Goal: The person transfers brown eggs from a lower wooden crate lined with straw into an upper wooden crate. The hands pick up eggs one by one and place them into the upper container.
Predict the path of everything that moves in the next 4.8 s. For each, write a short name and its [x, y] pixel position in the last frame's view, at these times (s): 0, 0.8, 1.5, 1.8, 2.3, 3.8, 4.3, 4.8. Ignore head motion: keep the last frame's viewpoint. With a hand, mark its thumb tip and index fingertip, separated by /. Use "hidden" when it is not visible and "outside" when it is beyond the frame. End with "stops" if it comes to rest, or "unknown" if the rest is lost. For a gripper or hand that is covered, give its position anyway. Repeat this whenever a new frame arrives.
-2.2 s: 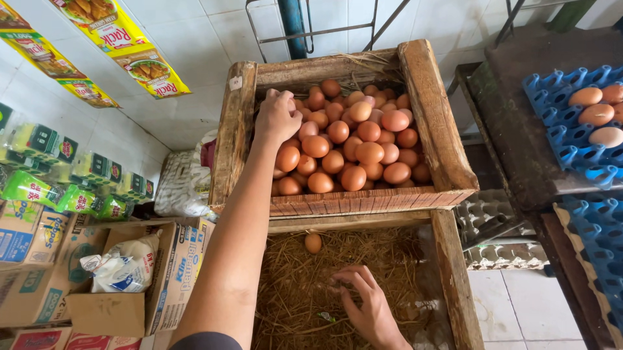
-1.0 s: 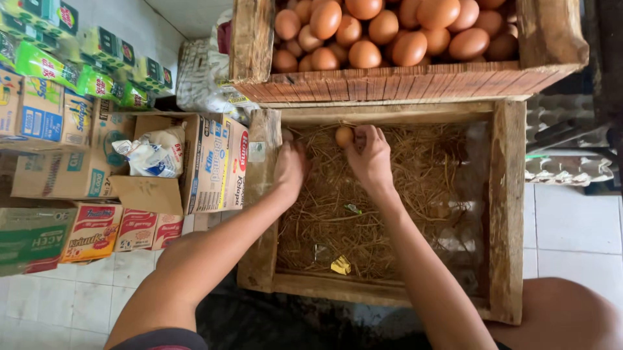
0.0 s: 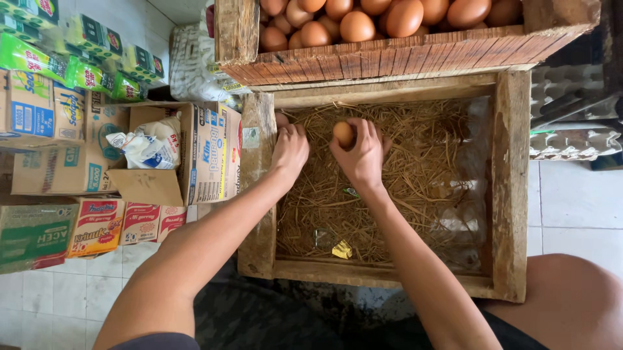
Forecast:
tan egg: [343, 133] [383, 111] [409, 117] [415, 113] [413, 113] outside hidden hidden
reddish-brown egg: hidden [320, 65] outside outside outside hidden hidden hidden
pale pinkish egg: [280, 121] [280, 121] [280, 121] [280, 121] [280, 121] hidden [283, 113] [352, 162]
left hand: [297, 142]/[290, 136] [328, 81]/[328, 65] outside outside outside [291, 131]/[285, 122] [295, 121]/[293, 116] [349, 182]/[353, 158]
right hand: [335, 142]/[349, 123] [374, 128]/[386, 96] [397, 135]/[407, 111] [402, 132]/[414, 107] [401, 134]/[412, 109] outside unknown

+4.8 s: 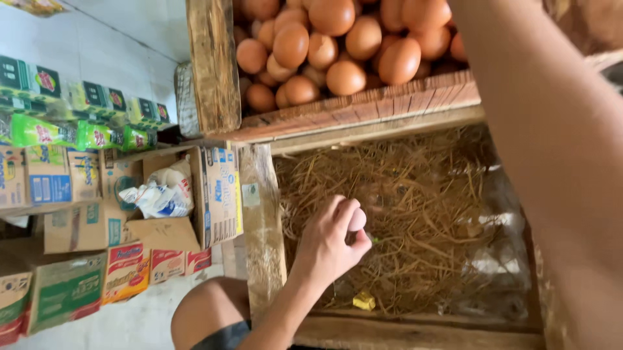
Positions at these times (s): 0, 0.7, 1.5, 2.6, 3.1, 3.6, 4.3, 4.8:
pale pinkish egg: [355, 220] [305, 144] [293, 93] [303, 88] outside outside outside outside
left hand: [356, 237]/[357, 212] [313, 159]/[306, 113] [302, 106]/[292, 57] [313, 100]/[298, 61] [309, 17]/outside outside outside outside
right hand: [376, 18]/outside outside outside [469, 221]/[464, 202] [459, 219]/[447, 206] [453, 217]/[440, 204] stops

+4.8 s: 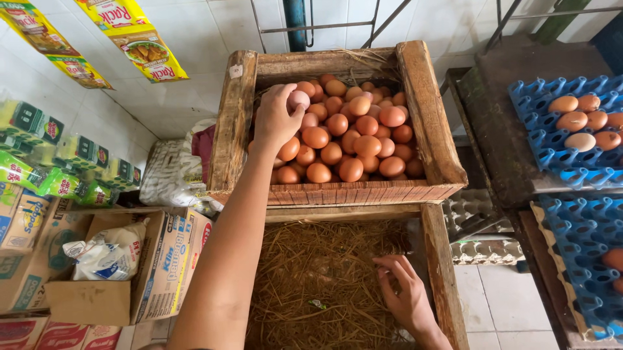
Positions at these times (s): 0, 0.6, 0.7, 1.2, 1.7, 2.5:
left hand: [302, 105]/[296, 87] [371, 323]/[370, 284] [373, 341]/[368, 295] outside/[312, 312] outside/[346, 345] outside
right hand: [381, 273]/[374, 262] [370, 281]/[336, 279] [360, 284]/[322, 281] [359, 340]/[330, 307] outside/[336, 312] [376, 338]/[370, 309]

